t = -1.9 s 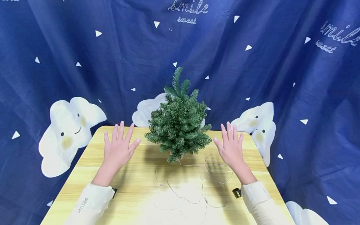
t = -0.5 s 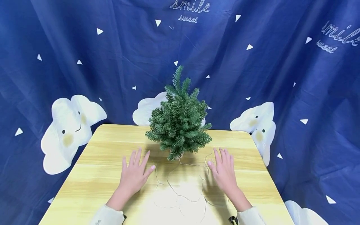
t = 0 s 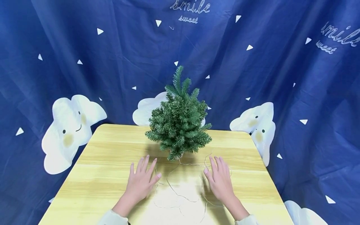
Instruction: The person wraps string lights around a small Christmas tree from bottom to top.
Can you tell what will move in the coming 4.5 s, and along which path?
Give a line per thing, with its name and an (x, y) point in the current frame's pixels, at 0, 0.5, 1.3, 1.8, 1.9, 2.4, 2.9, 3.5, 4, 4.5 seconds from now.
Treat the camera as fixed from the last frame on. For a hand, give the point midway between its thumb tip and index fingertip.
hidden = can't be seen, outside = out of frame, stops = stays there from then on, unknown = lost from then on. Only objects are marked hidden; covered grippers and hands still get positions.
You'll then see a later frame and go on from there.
left hand: (156, 168) (162, 177) (169, 193) (168, 202) (168, 204) (167, 211) (167, 210) (169, 204) (165, 198) (158, 186)
right hand: (207, 164) (198, 174) (184, 194) (182, 205) (183, 207) (182, 210) (179, 215) (185, 204) (195, 190) (202, 179)

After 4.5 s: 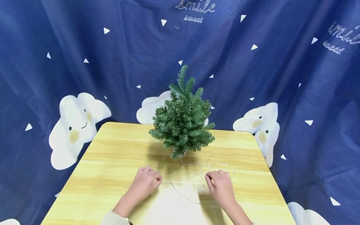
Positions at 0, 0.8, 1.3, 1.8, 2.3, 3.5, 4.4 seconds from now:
white string lights: (201, 177) (201, 175) (202, 168) (202, 164) (203, 163) (207, 162) (211, 163)
left hand: (160, 184) (152, 172) (149, 164) (149, 152) (149, 143) (183, 146) (217, 143)
right hand: (205, 178) (207, 171) (209, 167) (211, 161) (213, 149) (220, 144) (217, 145)

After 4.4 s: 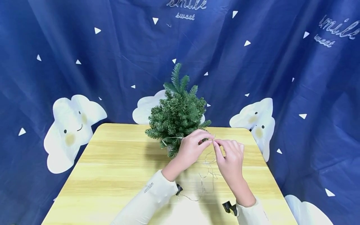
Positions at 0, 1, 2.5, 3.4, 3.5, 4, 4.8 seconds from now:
white string lights: (205, 161) (207, 160) (209, 164) (210, 165) (210, 166) (213, 161) (221, 146)
left hand: (212, 140) (212, 134) (226, 127) (226, 125) (227, 125) (228, 123) (230, 113)
right hand: (213, 143) (232, 153) (229, 145) (238, 133) (238, 129) (229, 125) (237, 123)

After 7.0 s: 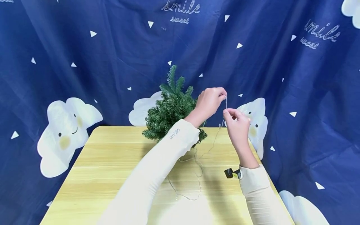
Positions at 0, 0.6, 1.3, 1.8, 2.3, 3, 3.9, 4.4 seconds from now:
white string lights: (217, 134) (212, 134) (210, 125) (206, 122) (203, 119) (205, 118) (208, 119) (208, 119)
left hand: (226, 96) (217, 87) (214, 87) (211, 85) (208, 82) (205, 80) (213, 85) (212, 86)
right hand: (225, 111) (224, 107) (218, 92) (211, 94) (210, 104) (210, 104) (215, 93) (212, 95)

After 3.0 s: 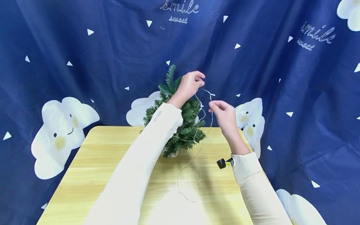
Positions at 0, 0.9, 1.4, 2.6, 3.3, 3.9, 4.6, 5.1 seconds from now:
left hand: (204, 80) (212, 85) (211, 86) (205, 80) (210, 93) (203, 77) (194, 67) (189, 69)
right hand: (209, 104) (214, 93) (211, 95) (209, 100) (208, 95) (206, 103) (207, 115) (202, 103)

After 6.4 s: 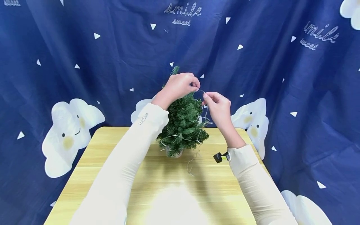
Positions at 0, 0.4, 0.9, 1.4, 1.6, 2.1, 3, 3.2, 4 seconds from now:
white string lights: (205, 119) (204, 118) (201, 118) (200, 110) (199, 108) (198, 109) (195, 111) (195, 112) (195, 109)
left hand: (198, 88) (196, 88) (192, 70) (181, 60) (177, 58) (170, 56) (160, 57) (156, 61) (146, 73)
right hand: (203, 94) (201, 93) (200, 105) (199, 115) (199, 116) (200, 117) (197, 121) (197, 124) (206, 119)

